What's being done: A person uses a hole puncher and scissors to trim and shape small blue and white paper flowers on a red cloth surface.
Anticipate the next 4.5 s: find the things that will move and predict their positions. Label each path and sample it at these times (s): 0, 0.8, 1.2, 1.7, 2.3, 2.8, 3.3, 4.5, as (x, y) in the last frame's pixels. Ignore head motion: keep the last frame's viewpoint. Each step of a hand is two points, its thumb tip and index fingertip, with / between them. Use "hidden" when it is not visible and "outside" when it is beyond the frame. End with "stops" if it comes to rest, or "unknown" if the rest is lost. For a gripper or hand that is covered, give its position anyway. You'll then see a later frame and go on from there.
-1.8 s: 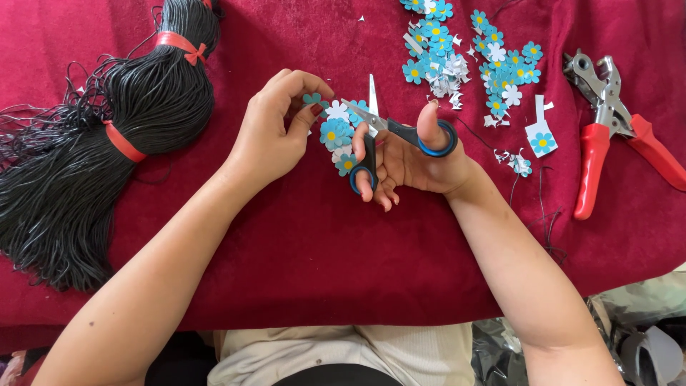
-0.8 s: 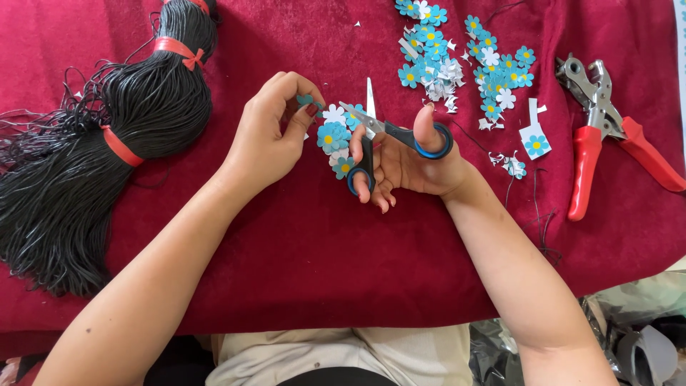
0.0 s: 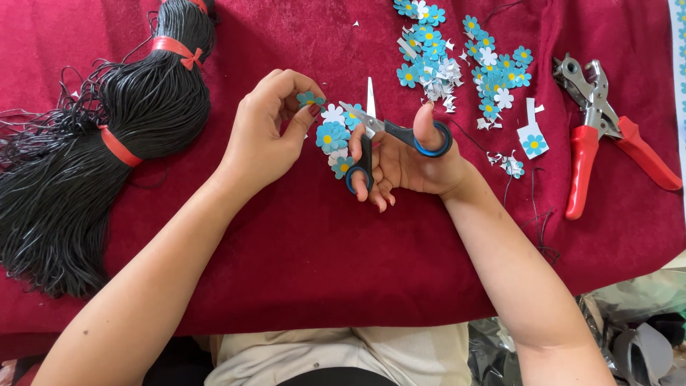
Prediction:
black and blue scissors: (377, 127) (376, 125) (372, 133) (381, 122) (379, 130) (377, 131) (379, 134) (398, 101)
blue paper flower: (310, 100) (315, 100) (322, 102) (325, 104) (325, 108) (326, 109) (326, 111) (302, 111)
left hand: (313, 109)/(319, 103) (323, 107)/(322, 105) (325, 111)/(321, 97) (322, 113)/(323, 93) (323, 117)/(325, 99) (324, 118)/(329, 101) (322, 118)/(332, 107) (293, 115)/(309, 117)
right hand: (434, 108)/(359, 162) (435, 106)/(358, 160) (429, 113)/(357, 167) (446, 107)/(361, 158) (449, 113)/(362, 165) (447, 112)/(362, 166) (451, 115)/(362, 168) (467, 94)/(376, 134)

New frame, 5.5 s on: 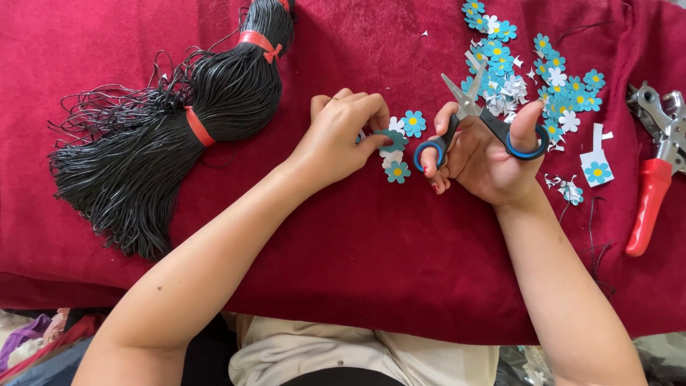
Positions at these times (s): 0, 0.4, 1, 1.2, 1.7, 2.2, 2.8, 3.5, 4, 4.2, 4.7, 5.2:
black and blue scissors: (471, 107) (463, 112) (436, 142) (435, 141) (433, 141) (433, 142) (433, 141) (431, 144) (436, 137) (445, 129) (492, 94) (493, 95)
blue paper flower: (391, 140) (384, 121) (389, 111) (393, 111) (395, 113) (397, 115) (397, 116) (392, 119) (389, 111) (375, 102) (358, 126) hidden
left hand: (387, 142)/(381, 130) (377, 122)/(385, 123) (384, 107)/(389, 106) (388, 108)/(390, 109) (386, 107)/(391, 103) (386, 108)/(393, 108) (388, 113)/(393, 112) (390, 120)/(401, 110) (382, 116)/(382, 100) (364, 108)/(377, 92) (343, 114)/(360, 122) (392, 147)/(389, 127)
right hand: (541, 108)/(439, 136) (534, 112)/(434, 144) (500, 142)/(412, 174) (497, 143)/(412, 174) (498, 140)/(407, 173) (498, 139)/(405, 172) (500, 142)/(404, 170) (495, 147)/(403, 172) (497, 143)/(412, 169) (508, 138)/(418, 157) (554, 110)/(454, 113) (547, 110)/(454, 113)

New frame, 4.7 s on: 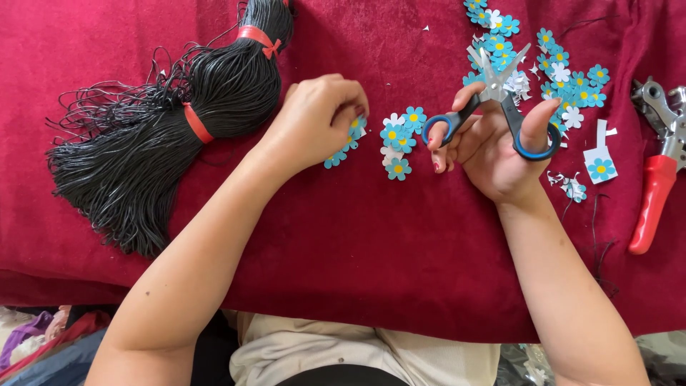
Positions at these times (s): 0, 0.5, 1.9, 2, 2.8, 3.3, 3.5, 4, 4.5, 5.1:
black and blue scissors: (495, 90) (496, 91) (433, 137) (433, 137) (434, 138) (436, 139) (442, 132) (462, 112) (468, 108) (481, 100)
blue paper flower: (392, 135) (393, 134) (396, 108) (395, 109) (397, 111) (377, 99) (364, 93) (354, 117) hidden hidden
left hand: (343, 110)/(360, 119) (392, 144)/(390, 124) (380, 107)/(395, 104) (381, 107)/(396, 106) (379, 114)/(409, 97) (358, 102)/(374, 94) (341, 95)/(362, 83) (334, 109)/(359, 111) (393, 132)/(402, 113) (395, 132)/(396, 131)
right hand: (558, 106)/(456, 110) (551, 106)/(456, 109) (487, 143)/(413, 168) (487, 143)/(413, 167) (488, 146)/(412, 169) (490, 146)/(413, 169) (501, 140)/(416, 163) (523, 127)/(430, 140) (525, 123)/(433, 134) (535, 117)/(443, 121)

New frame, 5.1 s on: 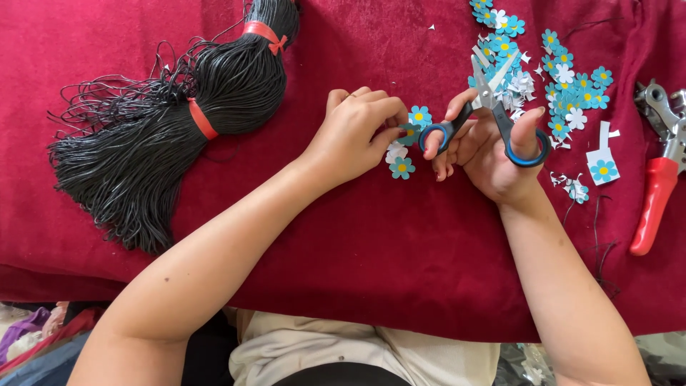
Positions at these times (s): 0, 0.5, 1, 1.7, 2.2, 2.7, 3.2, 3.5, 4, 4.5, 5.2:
black and blue scissors: (488, 99) (484, 99) (446, 132) (444, 132) (443, 132) (442, 133) (442, 134) (442, 134) (442, 136) (442, 134) (456, 123)
blue paper flower: (408, 133) (407, 114) (405, 100) (405, 103) (404, 103) (400, 98) (402, 101) (402, 102) (403, 106) (400, 106) (368, 77)
left hand: (399, 130)/(400, 129) (395, 111)/(399, 110) (394, 107)/(392, 109) (394, 108)/(407, 99) (396, 106)/(408, 100) (386, 101)/(404, 90) (386, 105)/(404, 98) (389, 107)/(402, 101) (389, 109)/(402, 105) (387, 112)/(414, 87) (353, 80)/(373, 72)
right hand: (542, 115)/(448, 119) (539, 118)/(447, 125) (502, 139)/(423, 163) (498, 139)/(421, 164) (497, 138)/(421, 162) (496, 142)/(420, 163) (495, 141)/(420, 163) (496, 142)/(420, 163) (496, 143)/(420, 165) (498, 143)/(421, 165) (515, 136)/(427, 153)

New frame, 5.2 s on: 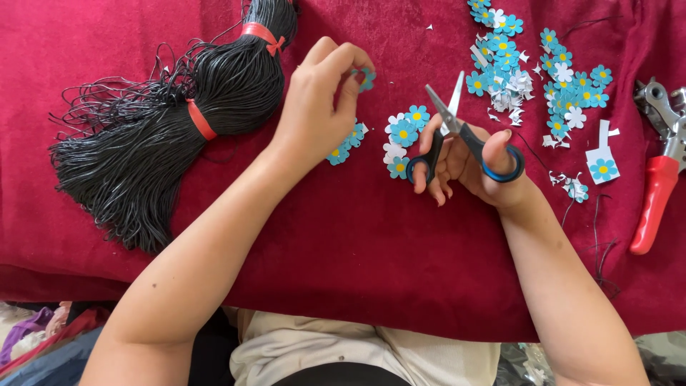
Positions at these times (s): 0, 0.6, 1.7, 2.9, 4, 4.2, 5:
black and blue scissors: (451, 123) (501, 91) (482, 99) (439, 136) (441, 133) (443, 132) (459, 116)
blue paper flower: (363, 78) (348, 111) hidden hidden hidden hidden hidden
blue paper flower: (403, 134) (403, 134) (404, 129) (401, 112) (390, 104) (384, 100) hidden
left hand: (349, 81)/(369, 73) (352, 108)/(361, 115) (397, 124)/(399, 125) (390, 108)/(401, 91) (365, 108)/(401, 98) (361, 100)/(385, 97) (394, 121)/(397, 100)
right hand: (509, 136)/(424, 154) (544, 108)/(461, 109) (529, 108)/(447, 116) (493, 138)/(419, 166) (503, 136)/(421, 165) (505, 136)/(421, 164) (520, 129)/(428, 146)

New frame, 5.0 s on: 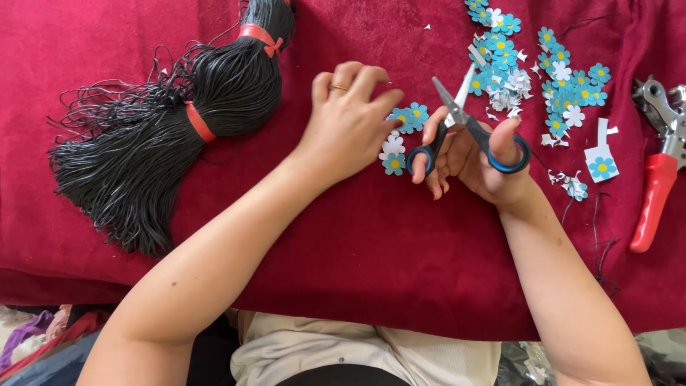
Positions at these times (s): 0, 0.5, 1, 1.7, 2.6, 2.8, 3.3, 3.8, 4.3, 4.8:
black and blue scissors: (458, 114) (463, 108) (444, 123) (437, 130) (439, 130) stops
blue paper flower: (402, 119) (400, 122) (396, 103) (403, 106) (393, 99) (391, 99) (388, 100) (386, 101) (377, 100) hidden
left hand: (393, 120)/(395, 99) (393, 122)/(393, 112) (381, 105)/(396, 96) (391, 106)/(396, 74) (373, 99)/(392, 95) (375, 98)/(386, 97) (367, 100)/(386, 99) (360, 101)/(389, 100) (351, 102)/(373, 92) (387, 126)/(411, 102)
right hand: (518, 126)/(427, 144) (524, 120)/(430, 136) (502, 129)/(421, 156) (487, 136)/(418, 161) stops

